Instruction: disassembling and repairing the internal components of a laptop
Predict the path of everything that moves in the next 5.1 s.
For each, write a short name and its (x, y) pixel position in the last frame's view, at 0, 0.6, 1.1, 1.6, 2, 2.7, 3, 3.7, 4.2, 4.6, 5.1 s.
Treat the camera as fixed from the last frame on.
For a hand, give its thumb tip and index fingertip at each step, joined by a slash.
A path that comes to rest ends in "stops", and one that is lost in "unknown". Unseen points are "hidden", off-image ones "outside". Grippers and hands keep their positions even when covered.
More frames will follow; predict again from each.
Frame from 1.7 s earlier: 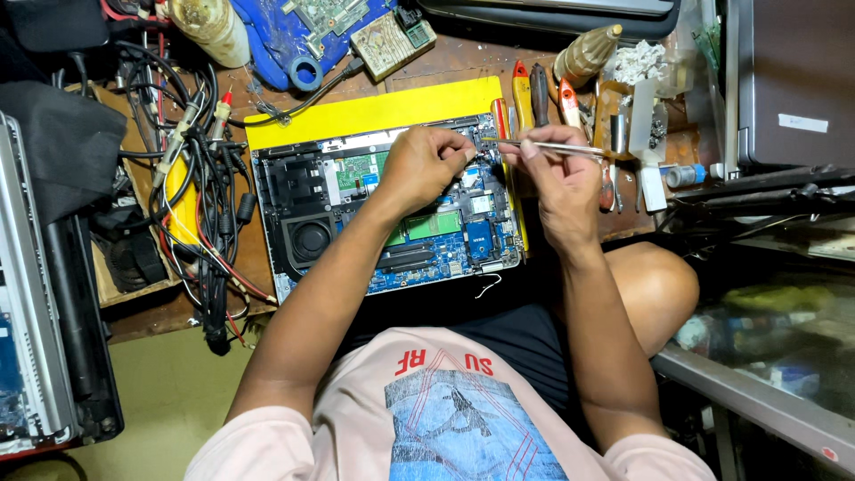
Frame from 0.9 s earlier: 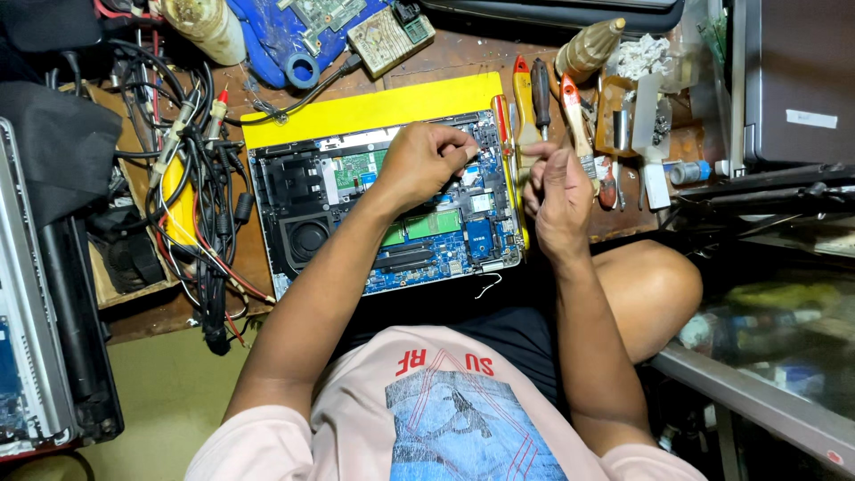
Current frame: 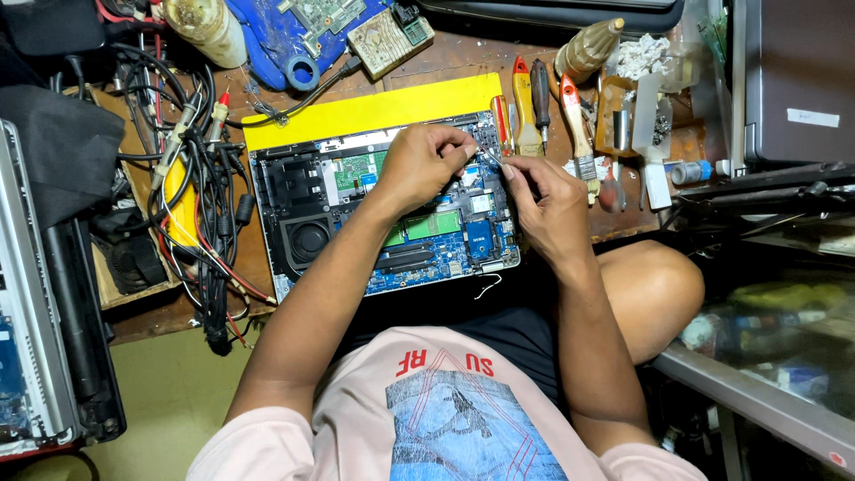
metal tweezers: (502, 163) (500, 162) (499, 162) (498, 163) (503, 158) (504, 144) stops
right hand: (506, 167)/(500, 161) (507, 163)/(499, 161) (504, 162)/(495, 161) (500, 162)/(493, 162) (510, 163)/(500, 162) (487, 146)/(482, 139) (487, 143)/(481, 142) stops

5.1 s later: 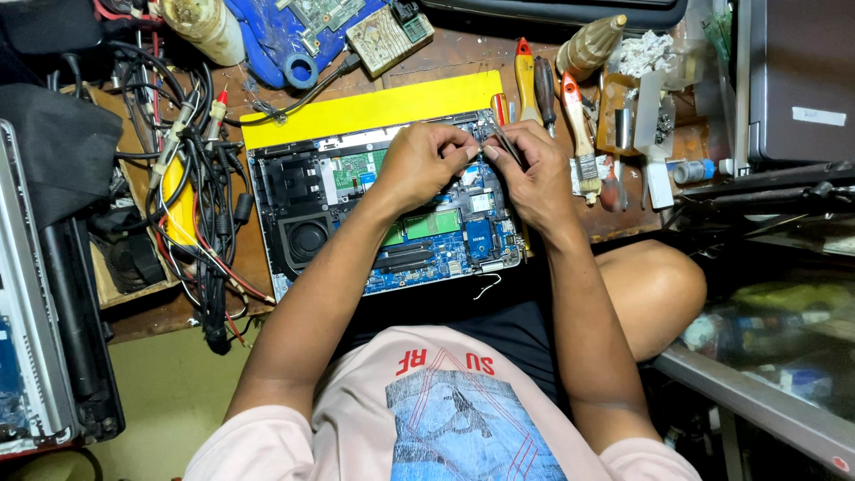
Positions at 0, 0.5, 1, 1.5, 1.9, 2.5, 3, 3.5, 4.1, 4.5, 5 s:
right hand: (487, 146)/(487, 146) (487, 145)/(486, 149) (485, 149)/(486, 152) (487, 148)/(486, 144) (487, 148)/(485, 147) (491, 148)/(490, 143) (489, 147)/(486, 146) (491, 147)/(487, 147) (490, 146)/(490, 146) (493, 145)/(488, 142) (473, 161)/(486, 150)

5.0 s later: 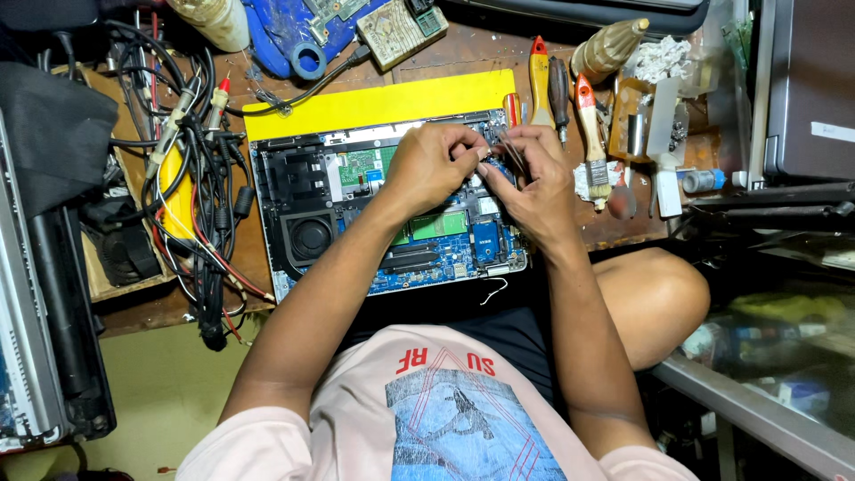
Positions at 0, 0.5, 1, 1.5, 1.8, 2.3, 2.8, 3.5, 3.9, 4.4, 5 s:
metal tweezers: (514, 158) (516, 158) (517, 155) (518, 156) (518, 154) (519, 153) (519, 153) (518, 154) (517, 157) (514, 158) (526, 139)
right hand: (484, 163)/(497, 152) (492, 153)/(497, 150) (498, 147)/(498, 147) (499, 145)/(496, 147) (499, 145)/(496, 151) (496, 144)/(496, 150) (498, 143)/(496, 151) (498, 145)/(496, 151) (497, 148)/(497, 151) (498, 150)/(496, 151) (533, 146)/(521, 127)

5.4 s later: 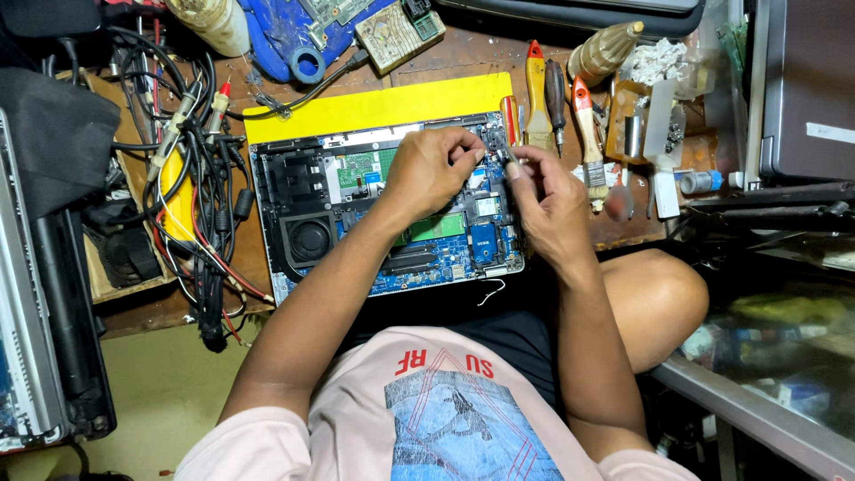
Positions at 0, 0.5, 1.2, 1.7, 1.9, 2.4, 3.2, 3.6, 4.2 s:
right hand: (519, 170)/(511, 156) (497, 150)/(497, 149) stops

